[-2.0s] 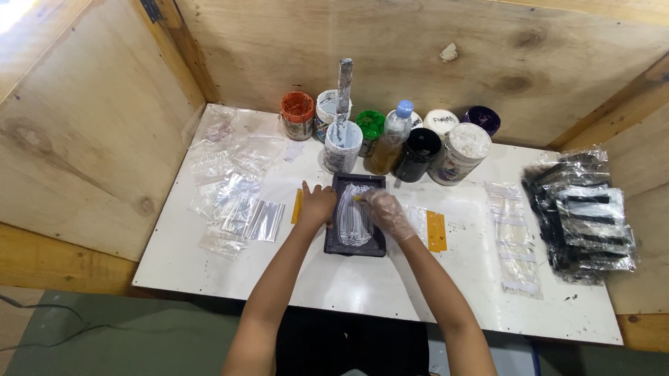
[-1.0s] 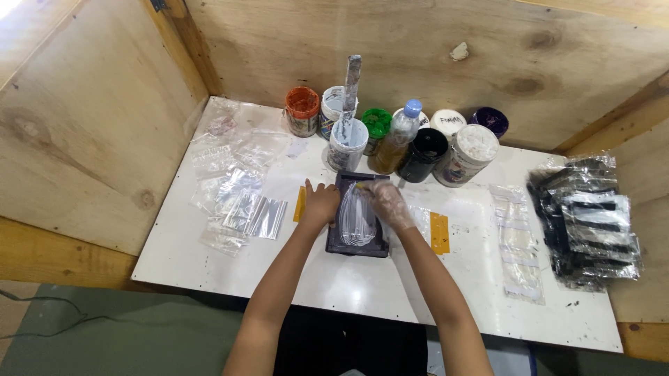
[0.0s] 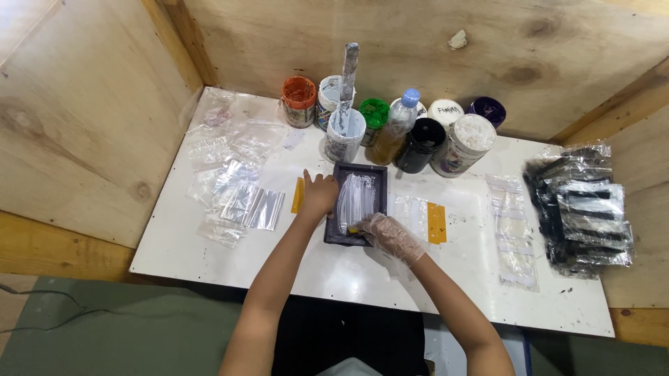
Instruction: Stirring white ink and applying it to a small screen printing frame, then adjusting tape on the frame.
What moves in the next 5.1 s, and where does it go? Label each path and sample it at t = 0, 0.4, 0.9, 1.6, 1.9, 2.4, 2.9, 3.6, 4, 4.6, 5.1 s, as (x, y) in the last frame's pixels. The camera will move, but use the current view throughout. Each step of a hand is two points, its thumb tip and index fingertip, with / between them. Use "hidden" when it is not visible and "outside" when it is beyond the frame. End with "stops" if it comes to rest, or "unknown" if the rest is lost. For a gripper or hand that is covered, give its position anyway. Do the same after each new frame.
small dark screen printing frame: (356, 204) (356, 204) (356, 204) (358, 203) (357, 203) (359, 203) (406, 212) (350, 208) (336, 204) (383, 203) (368, 199)
small yellow squeegee: (354, 228) (358, 189) (366, 170) stops
clear plastic strip with white bands: (405, 212) (405, 212) (405, 212) (405, 212) (405, 212) (405, 212) (405, 212) (405, 212) (405, 212) (337, 199) (334, 196)
left hand: (324, 213)/(334, 185) (327, 206)/(334, 185) (325, 209)/(333, 185) (327, 206)/(327, 183) (322, 207)/(325, 192) (321, 207)/(325, 192) (321, 203)/(324, 189) (309, 192)/(312, 186) (310, 191)/(311, 188) (322, 182)/(322, 175) (320, 183)/(319, 182)
right hand: (360, 235)/(352, 228) (361, 195)/(359, 186) (372, 159)/(373, 157) (377, 228)/(390, 222) (380, 227)/(388, 224) (384, 226)/(389, 223) (426, 244)/(428, 238) (375, 232)/(377, 231) (361, 223)/(366, 224) (405, 233)/(407, 233) (394, 226)/(396, 223)

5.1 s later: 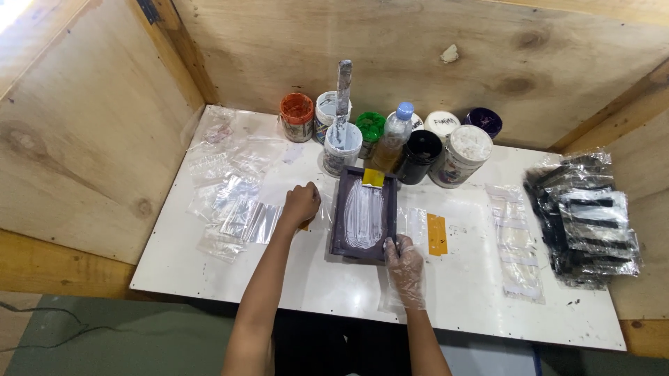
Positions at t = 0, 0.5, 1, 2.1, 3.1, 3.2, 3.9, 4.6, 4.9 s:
small dark screen printing frame: (364, 214) (355, 215) (338, 217) (330, 211) stops
small yellow squeegee: (373, 179) (373, 179) (373, 179) (373, 179) (373, 179) (373, 179) (312, 178) (295, 244) (307, 198)
clear plastic strip with white bands: (326, 213) (397, 222) (385, 224) (359, 224) stops
left hand: (316, 198)/(315, 198) (313, 199)/(310, 190) (307, 195)/(304, 191) (307, 196)/(306, 194) (306, 221)/(309, 193) (301, 224)/(308, 192) (298, 223)/(308, 192) (295, 219)/(308, 189) (294, 217)/(307, 189)
right hand: (391, 241)/(393, 238) (382, 237)/(384, 236) (364, 238)/(366, 237) (352, 231)/(358, 230) (352, 194)/(356, 191) (344, 181)/(346, 176) (339, 178)/(333, 172) (330, 238)/(325, 232) (335, 194)/(333, 187)

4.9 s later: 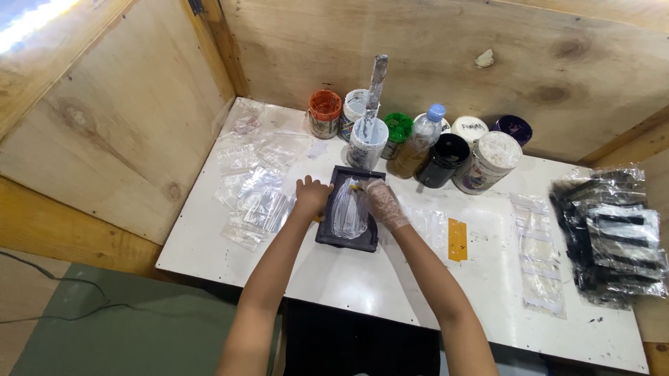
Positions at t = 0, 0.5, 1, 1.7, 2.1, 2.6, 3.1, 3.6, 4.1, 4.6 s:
small yellow squeegee: (356, 187) (349, 230) (349, 195) (353, 186) (345, 221) (350, 182) (340, 222) (357, 171) (402, 177) (402, 177)
clear plastic strip with white bands: (420, 225) (420, 225) (420, 225) (420, 225) (420, 225) (420, 225) (420, 225) (420, 225) (420, 225) (442, 225)
left hand: (316, 213)/(331, 186) (317, 214)/(333, 187) (317, 214)/(332, 186) (329, 191)/(330, 191) (331, 188)/(330, 191) (331, 185)/(329, 191) (330, 188)/(329, 192) (322, 208)/(332, 190) (336, 209)/(333, 186) (333, 202)/(328, 194)
right hand: (359, 193)/(357, 186) (353, 240)/(357, 234) (345, 207)/(346, 203) (354, 198)/(350, 192) (352, 234)/(346, 229) (350, 194)/(347, 187) (347, 235)/(342, 225) (362, 169)/(363, 167) (470, 221)/(462, 214) (455, 239)/(448, 238)

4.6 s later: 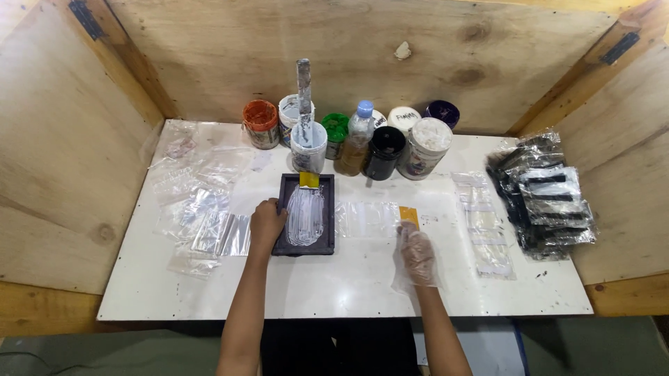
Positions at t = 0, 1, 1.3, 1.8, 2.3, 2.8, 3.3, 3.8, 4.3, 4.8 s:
small dark screen printing frame: (305, 214) (241, 219) (247, 223) (267, 224) (270, 225) (280, 221) stops
clear plastic strip with white bands: (361, 219) (357, 218) (353, 219) (368, 225) (392, 226) (395, 227) (415, 227) (512, 216) (548, 209) (512, 210)
left hand: (282, 211)/(276, 203) (211, 225)/(204, 216) (218, 228)/(212, 219) (241, 224)/(235, 215) (245, 225)/(238, 217) (315, 213)/(317, 197) (341, 201)/(340, 198) (444, 170)/(443, 170) (493, 152)/(498, 150) (474, 163)/(476, 158)
right hand: (404, 225)/(398, 225) (406, 213)/(406, 207) (396, 212)/(397, 200) (420, 218)/(418, 211) (448, 226)/(447, 217) (452, 230)/(451, 223) (462, 243)/(463, 235) (519, 274)/(523, 268) (536, 274)/(546, 268) (516, 269)/(523, 263)

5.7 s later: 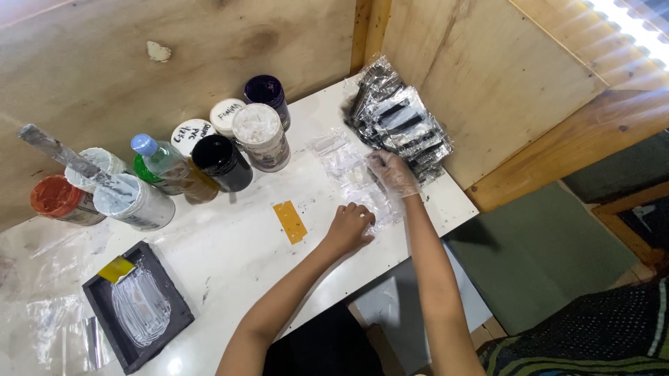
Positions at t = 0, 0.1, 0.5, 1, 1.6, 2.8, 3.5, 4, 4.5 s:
small dark screen printing frame: (138, 306) (138, 306) (138, 306) (138, 306) (138, 306) (219, 248) (249, 240) (285, 227) (290, 222)
left hand: (370, 236)/(371, 224) (368, 239)/(369, 226) (384, 235)/(381, 223) (393, 214)/(392, 209) (398, 213)/(395, 213) (199, 244)/(186, 235) (229, 236)/(224, 232) (269, 233)/(262, 226) (270, 232)/(266, 224)
right hand: (368, 162)/(363, 160) (369, 164)/(365, 161) (369, 164)/(365, 157) (371, 166)/(368, 159) (357, 170)/(356, 163) (250, 234)/(255, 223) (274, 212)/(282, 203) (313, 195)/(322, 187) (329, 194)/(333, 196)

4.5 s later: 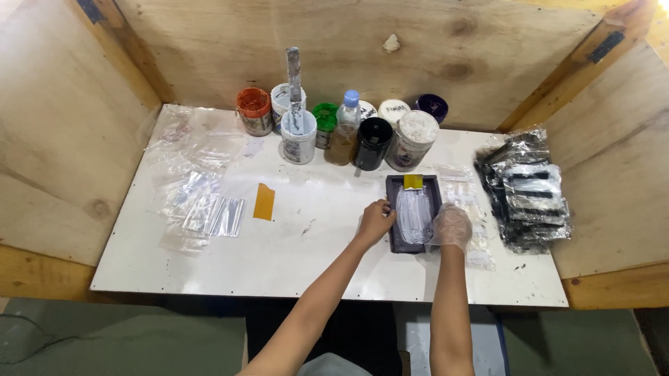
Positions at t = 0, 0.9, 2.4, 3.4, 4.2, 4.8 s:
clear plastic strip: hidden hidden (196, 233) (307, 219) (299, 203) (286, 199)
left hand: (393, 212)/(388, 205) (220, 227)/(206, 216) (190, 221)/(192, 220) (307, 205)/(308, 206) (288, 196)/(293, 190) (254, 176)/(261, 180)
right hand: (443, 213)/(443, 217) (300, 197)/(300, 192) (293, 208)/(292, 200) (331, 203)/(331, 190) (320, 221)/(335, 179) (297, 230)/(313, 190)

